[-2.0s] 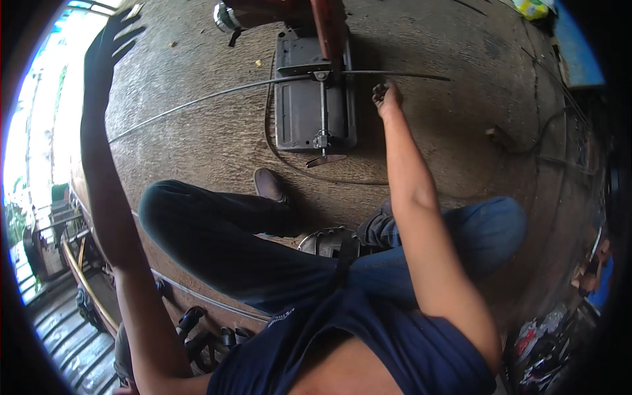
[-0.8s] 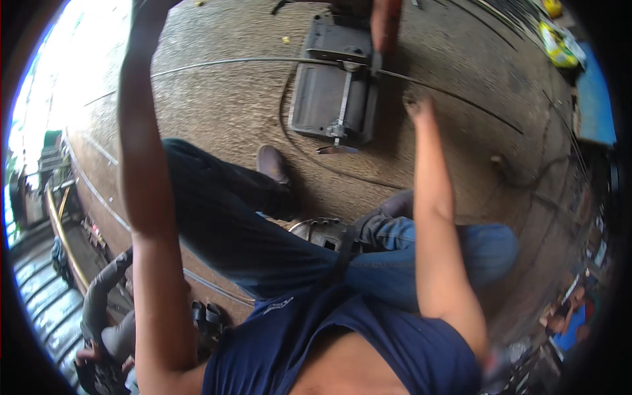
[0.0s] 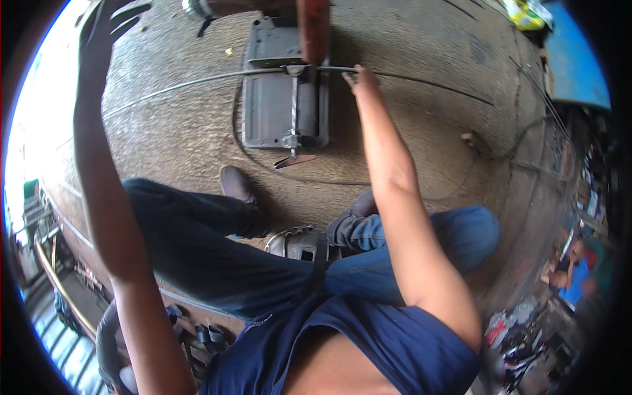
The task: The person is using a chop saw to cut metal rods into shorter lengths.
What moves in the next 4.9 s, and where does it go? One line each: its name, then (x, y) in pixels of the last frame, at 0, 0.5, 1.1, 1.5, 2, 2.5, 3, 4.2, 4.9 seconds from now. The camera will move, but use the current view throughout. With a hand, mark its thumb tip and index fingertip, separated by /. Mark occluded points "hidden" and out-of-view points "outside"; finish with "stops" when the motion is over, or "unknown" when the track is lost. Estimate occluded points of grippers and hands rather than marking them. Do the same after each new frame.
long thin metal rod: (276, 70) (274, 70) (276, 69) (274, 68) (278, 70) (279, 70) (282, 68) (328, 66) (329, 67)
left hand: (109, 1)/outside (86, 15)/(104, 6) (88, 12)/(107, 2) (95, 3)/outside (76, 34)/(93, 22) outside (88, 6)/outside outside outside
right hand: (358, 65)/(358, 67) (418, 77)/(413, 75) (373, 71)/(369, 72) (361, 67)/(362, 69) (421, 79)/(419, 79) (345, 65)/(341, 68) (370, 68)/(370, 70) (346, 66)/(344, 71) (339, 65)/(338, 70)

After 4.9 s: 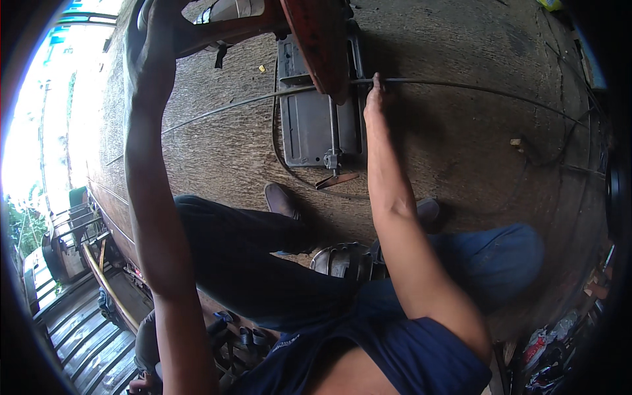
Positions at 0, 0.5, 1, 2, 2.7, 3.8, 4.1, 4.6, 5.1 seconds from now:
long thin metal rod: (359, 81) (361, 81) (380, 93) (380, 93) hidden hidden (387, 75) stops
red chop saw: (308, 38) (308, 37) (313, 21) (308, 43) (293, 54) (292, 59) (303, 54) (310, 52) (310, 53)
left hand: outside outside outside (252, 105)/(263, 79) (231, 117)/(241, 99) (243, 130)/(240, 118) (258, 120)/(257, 113) (266, 117)/(265, 106) (272, 121)/(277, 94)
right hand: (375, 73)/(376, 78) (379, 78)/(377, 83) (383, 124)/(381, 126) (367, 152)/(371, 150) unknown

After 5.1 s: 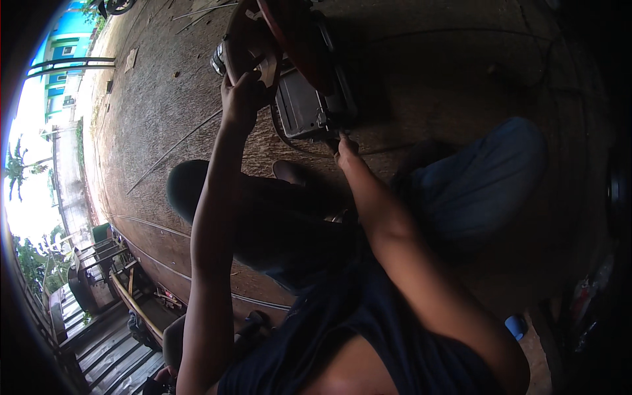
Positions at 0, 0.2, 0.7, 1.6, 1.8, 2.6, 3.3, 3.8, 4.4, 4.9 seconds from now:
red chop saw: (286, 41) (285, 47) (288, 53) (292, 47) (292, 48) (285, 52) stops
metal vise crank handle: (336, 144) (330, 139) (328, 134) (330, 147) (334, 139) (335, 143) (336, 139) (328, 135) (326, 136) (331, 133)
right hand: (335, 125)/(337, 128) (328, 138)/(343, 125) (318, 136)/(335, 132) (342, 125)/(335, 133) (332, 130)/(348, 131) (337, 130)/(336, 129) (337, 123)/(338, 127) (327, 130)/(339, 128) (318, 140)/(334, 129) (328, 127)/(337, 127)

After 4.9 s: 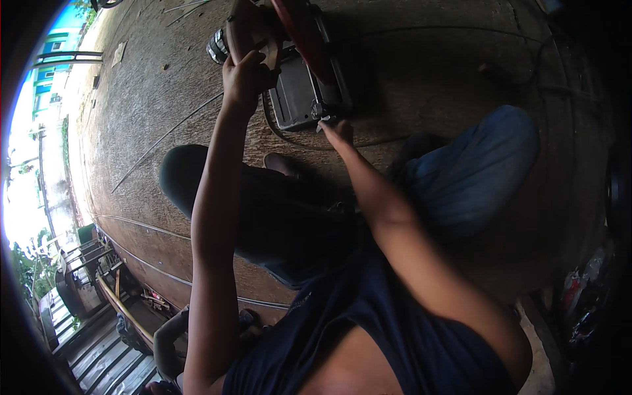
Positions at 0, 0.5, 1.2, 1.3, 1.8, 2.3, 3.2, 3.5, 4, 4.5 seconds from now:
red chop saw: (290, 38) (290, 40) (291, 43) (293, 43) (287, 27) (269, 4) outside outside outside outside
left hand: (260, 52)/(262, 44) (256, 55)/(260, 46) (258, 54)/(256, 54) (257, 56)/(256, 54) (252, 47)/(255, 46) (232, 9)/(235, 6) (227, 18)/outside (223, 20)/(215, 1) (224, 16)/(219, 5) (228, 22)/(230, 6)
right hand: (321, 119)/(330, 120) (325, 123)/(328, 124) (337, 96)/(349, 95) (338, 99)/(348, 98) (343, 96)/(358, 92) (276, 27)/(299, 0) (270, 1)/outside outside outside (257, 1)/outside

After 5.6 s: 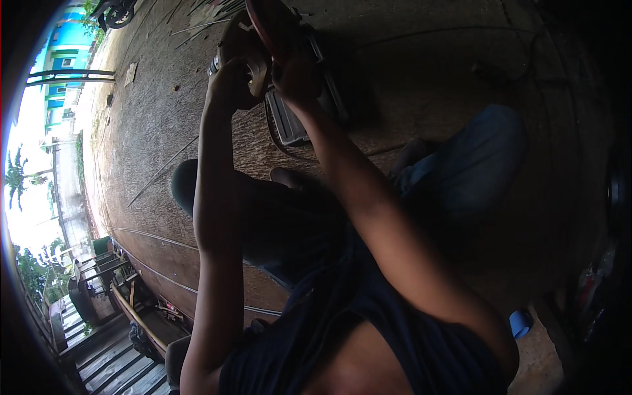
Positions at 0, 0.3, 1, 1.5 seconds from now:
left hand: (253, 76)/(249, 66) (243, 64)/(245, 67) (249, 65)/(251, 70) (251, 66)/(252, 72)
right hand: (274, 59)/(292, 43) (276, 62)/(292, 47) (281, 64)/(293, 57) (283, 63)/(291, 45)

